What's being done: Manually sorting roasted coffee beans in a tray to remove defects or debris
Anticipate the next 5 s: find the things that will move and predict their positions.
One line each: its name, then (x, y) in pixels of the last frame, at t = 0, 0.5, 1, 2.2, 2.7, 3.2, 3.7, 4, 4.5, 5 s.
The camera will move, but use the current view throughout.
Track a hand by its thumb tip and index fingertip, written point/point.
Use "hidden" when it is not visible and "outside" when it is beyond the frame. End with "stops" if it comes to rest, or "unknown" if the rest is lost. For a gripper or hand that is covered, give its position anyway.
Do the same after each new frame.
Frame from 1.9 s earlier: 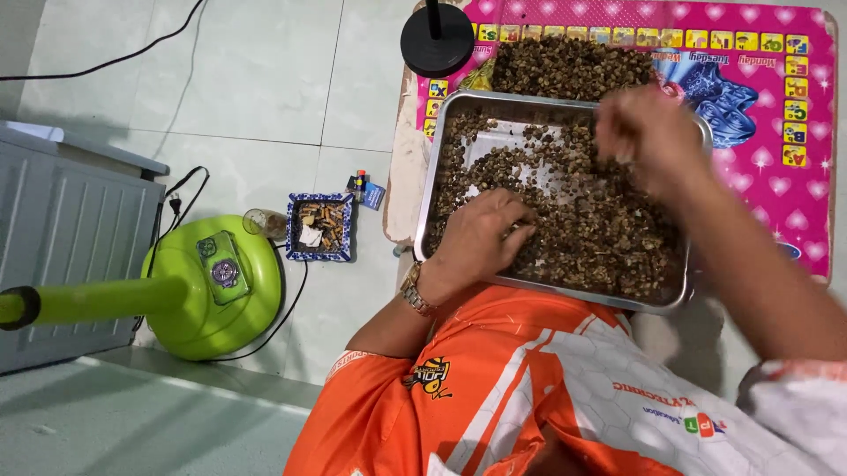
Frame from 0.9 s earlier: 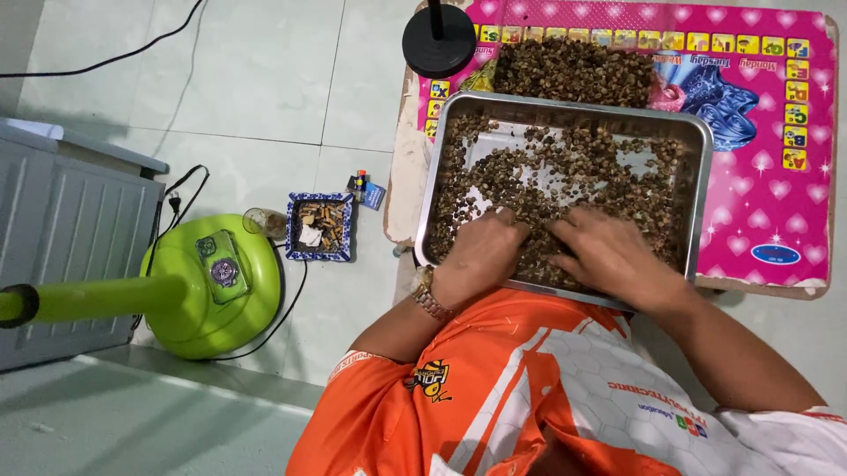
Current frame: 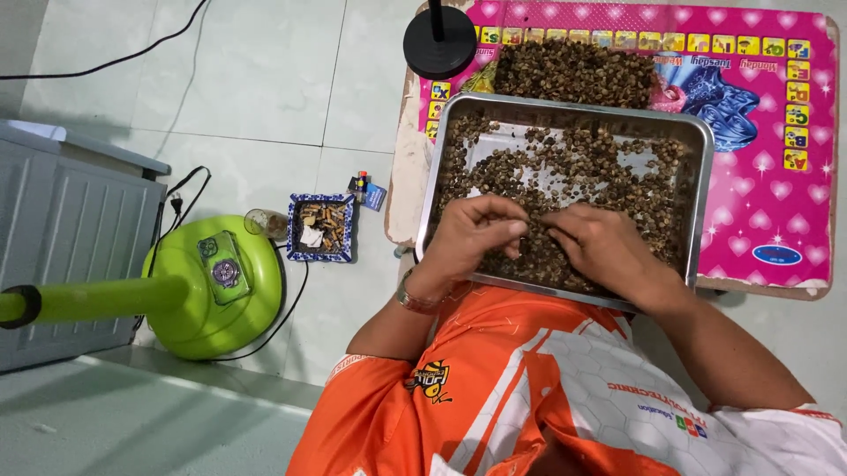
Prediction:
left hand: (521, 228)/(524, 215) (530, 241)/(527, 240) (514, 259)/(512, 251) (513, 264)/(512, 244) (514, 258)/(509, 257) (522, 262)/(519, 249) (519, 237)/(509, 237) (521, 232)/(514, 229) (518, 260)/(515, 257) (519, 247)/(515, 244)
right hand: (554, 233)/(546, 224) (548, 263)/(551, 238) (541, 261)/(550, 255) (551, 277)/(551, 254) (546, 272)/(555, 267) (549, 261)/(561, 261) (553, 259)/(562, 257) (554, 256)/(558, 254) (551, 267)/(555, 254) (550, 256)/(556, 254)

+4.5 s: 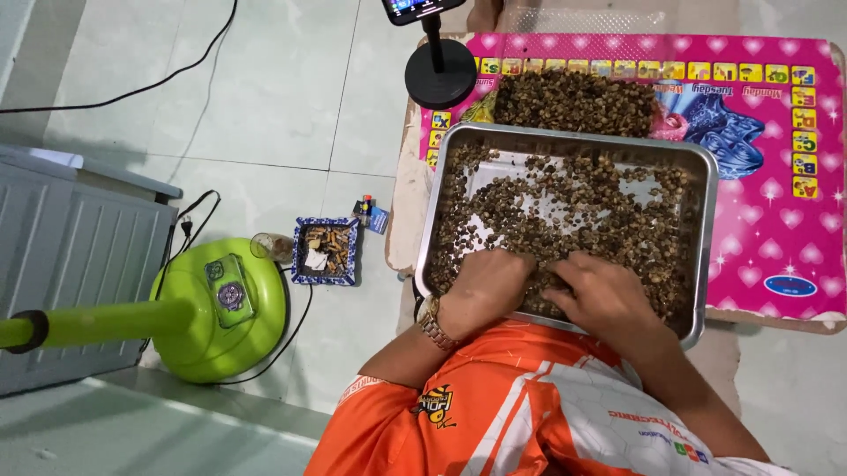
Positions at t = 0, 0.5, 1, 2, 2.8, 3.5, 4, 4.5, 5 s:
left hand: (518, 282)/(516, 279) (519, 270)/(515, 266) (479, 244)/(486, 245) (509, 271)/(506, 270) (511, 272)/(512, 270) (545, 262)/(547, 252) (545, 254)/(552, 244) (546, 247)/(541, 232) (561, 245)/(560, 238)
right hand: (552, 289)/(555, 275) (550, 278)/(556, 276) (549, 273)/(558, 271) (547, 275)/(556, 280) (548, 282)/(549, 283) (563, 260)/(557, 247) (570, 254)/(566, 239) (562, 253)/(551, 244) (565, 248)/(543, 231)

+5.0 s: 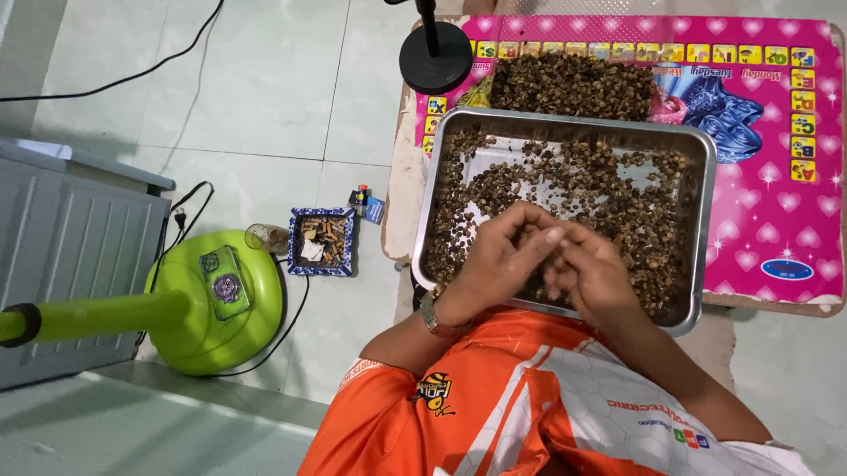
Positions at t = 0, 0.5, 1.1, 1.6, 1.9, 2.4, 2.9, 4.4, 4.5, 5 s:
left hand: (560, 236)/(559, 230) (584, 268)/(582, 213) (524, 255)/(524, 224) (532, 272)/(539, 256) (513, 254)/(517, 251) (517, 267)/(517, 258) (517, 252)/(519, 250) (530, 256)/(527, 255) (538, 254)/(537, 254) (549, 248)/(554, 246)
right hand: (564, 240)/(541, 223) (570, 209)/(550, 200) (605, 110)/(598, 78) (563, 286)/(572, 260) (558, 267)/(563, 260) (550, 257)/(550, 254) (551, 263)/(549, 261) (561, 250)/(553, 243) (562, 250)/(555, 240) (566, 250)/(563, 237)

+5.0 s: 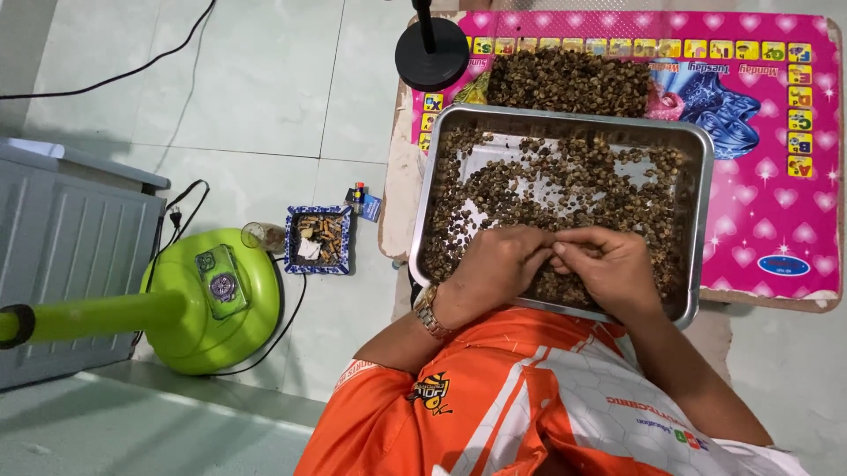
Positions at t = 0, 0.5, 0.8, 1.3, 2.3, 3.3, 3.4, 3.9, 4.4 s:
left hand: (545, 248)/(550, 245) (514, 249)/(520, 248) (515, 261)/(513, 253) (516, 263)/(519, 256) (519, 265)/(521, 258) (528, 237)/(538, 236) (527, 235)/(538, 231) (530, 247)/(537, 240) (523, 257)/(528, 243)
right hand: (561, 250)/(558, 236) (606, 114)/(602, 118) (575, 154)/(578, 120) (563, 283)/(567, 267) (551, 258)/(565, 263) (551, 259)/(541, 254) (552, 253)/(541, 245) (548, 248)/(542, 239) (556, 243)/(547, 239)

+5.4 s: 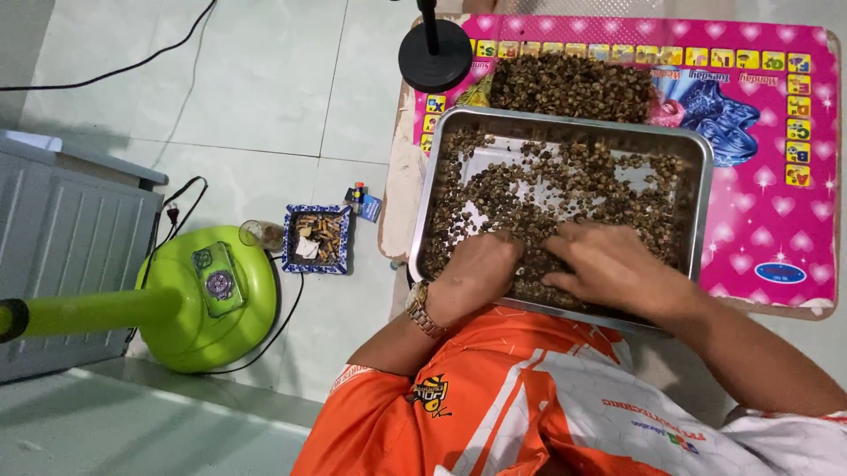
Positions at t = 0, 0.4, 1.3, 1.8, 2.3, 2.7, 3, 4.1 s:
left hand: (502, 267)/(507, 260) (503, 246)/(503, 245) (505, 255)/(509, 239) (489, 249)/(503, 247) (505, 267)/(505, 257) (499, 255)/(505, 250) (506, 241)/(512, 237) (512, 230)/(515, 204)
right hand: (549, 271)/(553, 248) (550, 256)/(552, 258) (543, 240)/(532, 241) (591, 90)/(585, 65) (550, 254)/(552, 235) (549, 260)/(544, 258) (544, 259)/(535, 259) (558, 170)/(545, 168)

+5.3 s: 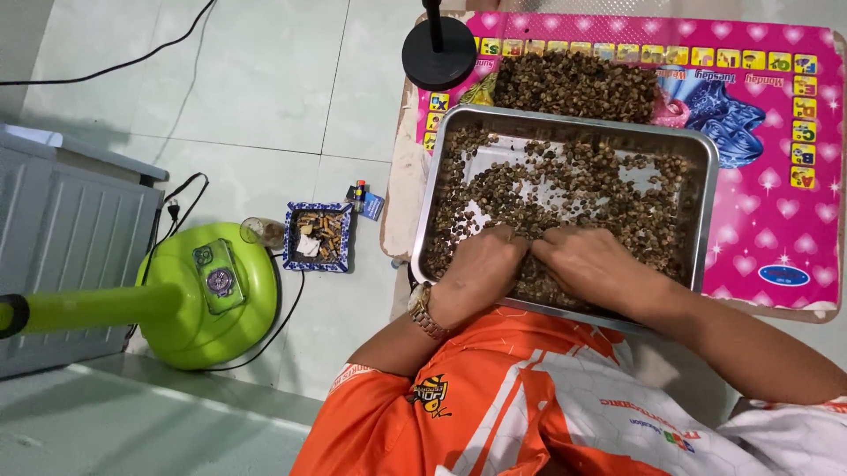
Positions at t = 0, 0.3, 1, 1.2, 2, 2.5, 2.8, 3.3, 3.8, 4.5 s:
roasted coffee bean: hidden hidden (536, 237) (537, 227) (593, 70) hidden hidden hidden hidden hidden
left hand: (506, 261)/(513, 254) (504, 253)/(508, 248) (507, 246)/(505, 245) (527, 236)/(530, 236) (519, 247)/(520, 233) (509, 270)/(505, 251) (504, 262)/(509, 255) (513, 240)/(513, 238) (498, 232)/(510, 225) (499, 267)/(496, 258)
right hand: (550, 262)/(549, 256) (545, 249)/(546, 248) (546, 243)/(543, 244) (545, 220)/(532, 231) (607, 84)/(595, 66) (548, 254)/(546, 229) (543, 274)/(544, 260) (544, 237)/(537, 232) (543, 226)/(537, 226) (533, 273)/(530, 259)

